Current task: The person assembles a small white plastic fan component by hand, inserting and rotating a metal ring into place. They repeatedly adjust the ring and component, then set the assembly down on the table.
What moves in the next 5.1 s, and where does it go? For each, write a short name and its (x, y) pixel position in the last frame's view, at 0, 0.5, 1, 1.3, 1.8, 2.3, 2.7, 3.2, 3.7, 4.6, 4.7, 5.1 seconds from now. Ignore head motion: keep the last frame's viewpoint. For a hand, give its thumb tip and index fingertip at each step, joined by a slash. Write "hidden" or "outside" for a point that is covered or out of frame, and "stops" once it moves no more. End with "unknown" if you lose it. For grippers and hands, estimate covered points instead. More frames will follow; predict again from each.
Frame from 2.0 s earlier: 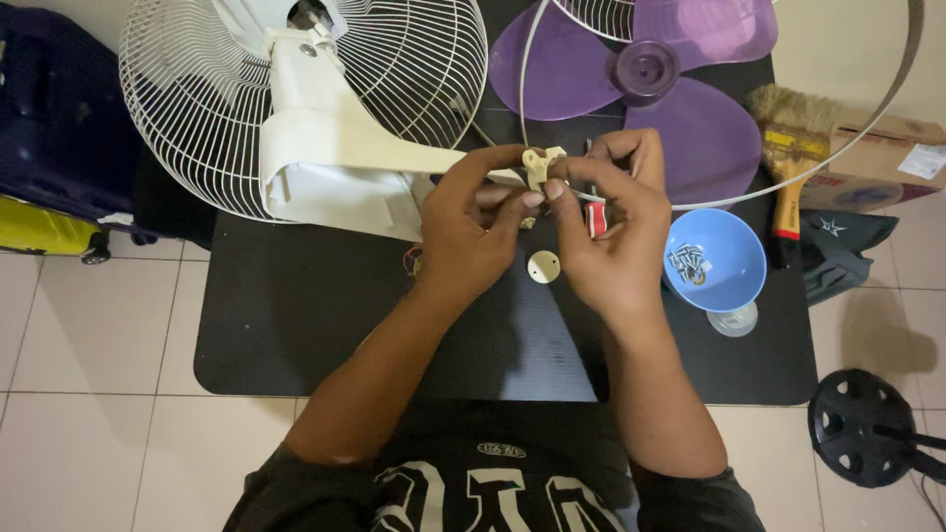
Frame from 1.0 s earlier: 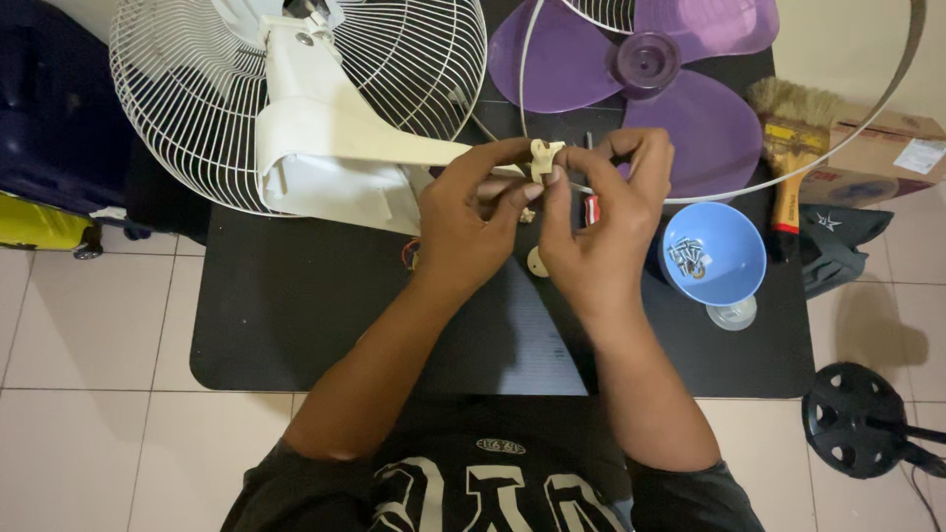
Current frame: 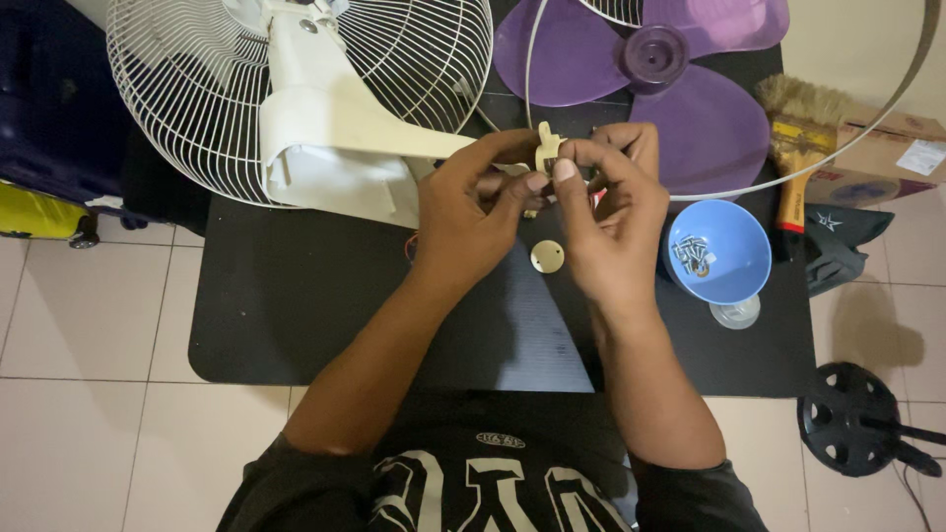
white plastic switch housing with screw tabs: (548, 149) (544, 149) (542, 150) (543, 150) (540, 157) (546, 155) (545, 151) (538, 155) (533, 159) (561, 192) (580, 179) (564, 227)
small metal spring ring: hidden (549, 172) (551, 160) hidden hidden hidden hidden (547, 171) (548, 190) (538, 227) (536, 231) (533, 244)
left hand: (540, 177)/(536, 135) (537, 177)/(528, 130) (535, 178)/(524, 131) (536, 178)/(531, 131) (535, 182)/(532, 137) (537, 183)/(536, 144) (530, 181)/(527, 135) (543, 181)/(532, 133) (531, 167)/(529, 137) (561, 202)/(554, 176) (544, 192)/(545, 166) (507, 181)/(526, 183)
right hand: (558, 166)/(559, 157) (558, 175)/(562, 163) (558, 169)/(565, 157) (554, 175)/(558, 157) (548, 184)/(555, 163) (550, 182)/(557, 165) (554, 180)/(558, 165) (569, 180)/(582, 160) (574, 169)/(578, 150) (576, 195)/(572, 168) (590, 188)/(588, 162) (572, 226)/(567, 211)

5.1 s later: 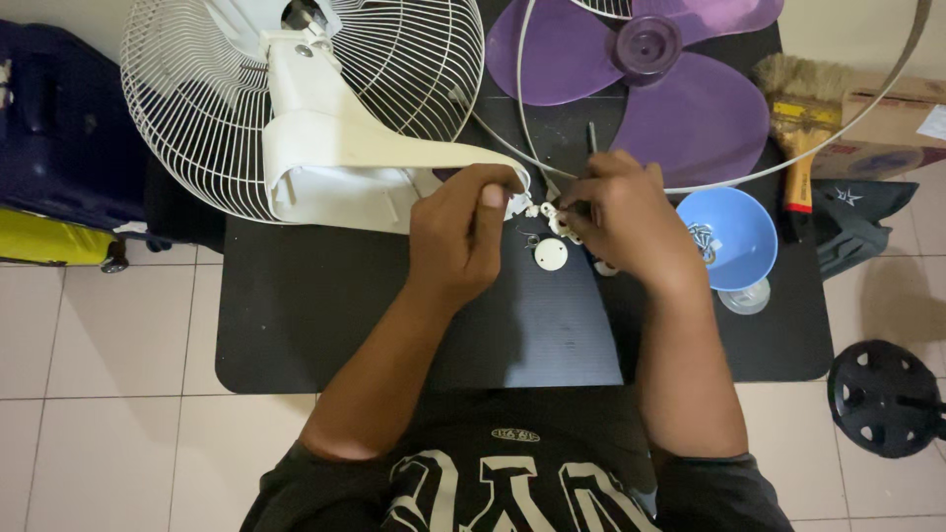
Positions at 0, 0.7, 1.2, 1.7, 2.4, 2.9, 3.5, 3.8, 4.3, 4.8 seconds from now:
wired switch plate: hidden hidden (442, 258) (451, 255) (489, 193) (489, 197) (480, 220) (470, 233) (462, 242) (455, 250)
left hand: (494, 183)/(514, 183) (483, 171)/(526, 172) (456, 247)/(466, 236) (444, 269)/(440, 254) (474, 192)/(473, 180) (470, 196)/(471, 181) (453, 228)/(457, 208) (463, 237)/(462, 223) (523, 247)/(525, 227) (507, 258)/(495, 253)
right hand: (569, 222)/(563, 208) (534, 205)/(535, 173) (524, 191)/(527, 162) (515, 198)/(514, 179) (522, 200)/(515, 167) (517, 185)/(519, 175) (508, 230)/(505, 208) (488, 259)/(486, 238) (567, 198)/(563, 183) (545, 234)/(541, 217)

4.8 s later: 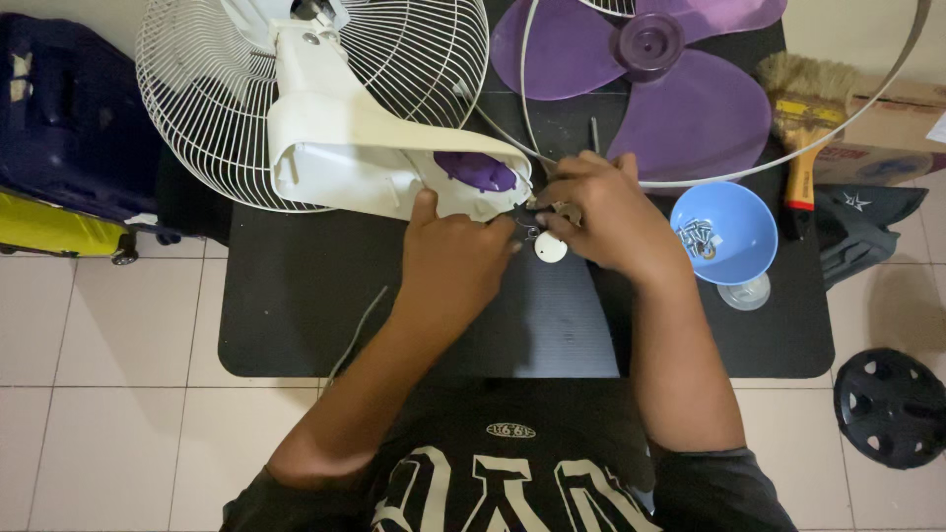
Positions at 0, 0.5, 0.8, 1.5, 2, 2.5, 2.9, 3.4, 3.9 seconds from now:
round white plastic disc: (550, 247) (549, 231) (548, 221) (547, 191) (546, 124) (532, 153) (526, 148) (530, 155) (531, 160)
small white plastic ratchet shaft: (532, 204) (532, 204) (532, 204) hidden hidden (565, 148) (561, 163) stops
left hand: (508, 249)/(496, 244) (558, 267)/(566, 245) (540, 272)/(552, 236) (545, 217)/(558, 160) (553, 151)/(554, 77) (533, 179)/(544, 114) (530, 178)/(538, 111) (534, 181)/(545, 117) (538, 183)/(545, 121)
right hand: (546, 226)/(541, 209) (572, 194)/(572, 186) (569, 193)/(574, 185) (556, 219)/(549, 194) (544, 214)/(539, 190) (571, 175)/(578, 145) stops

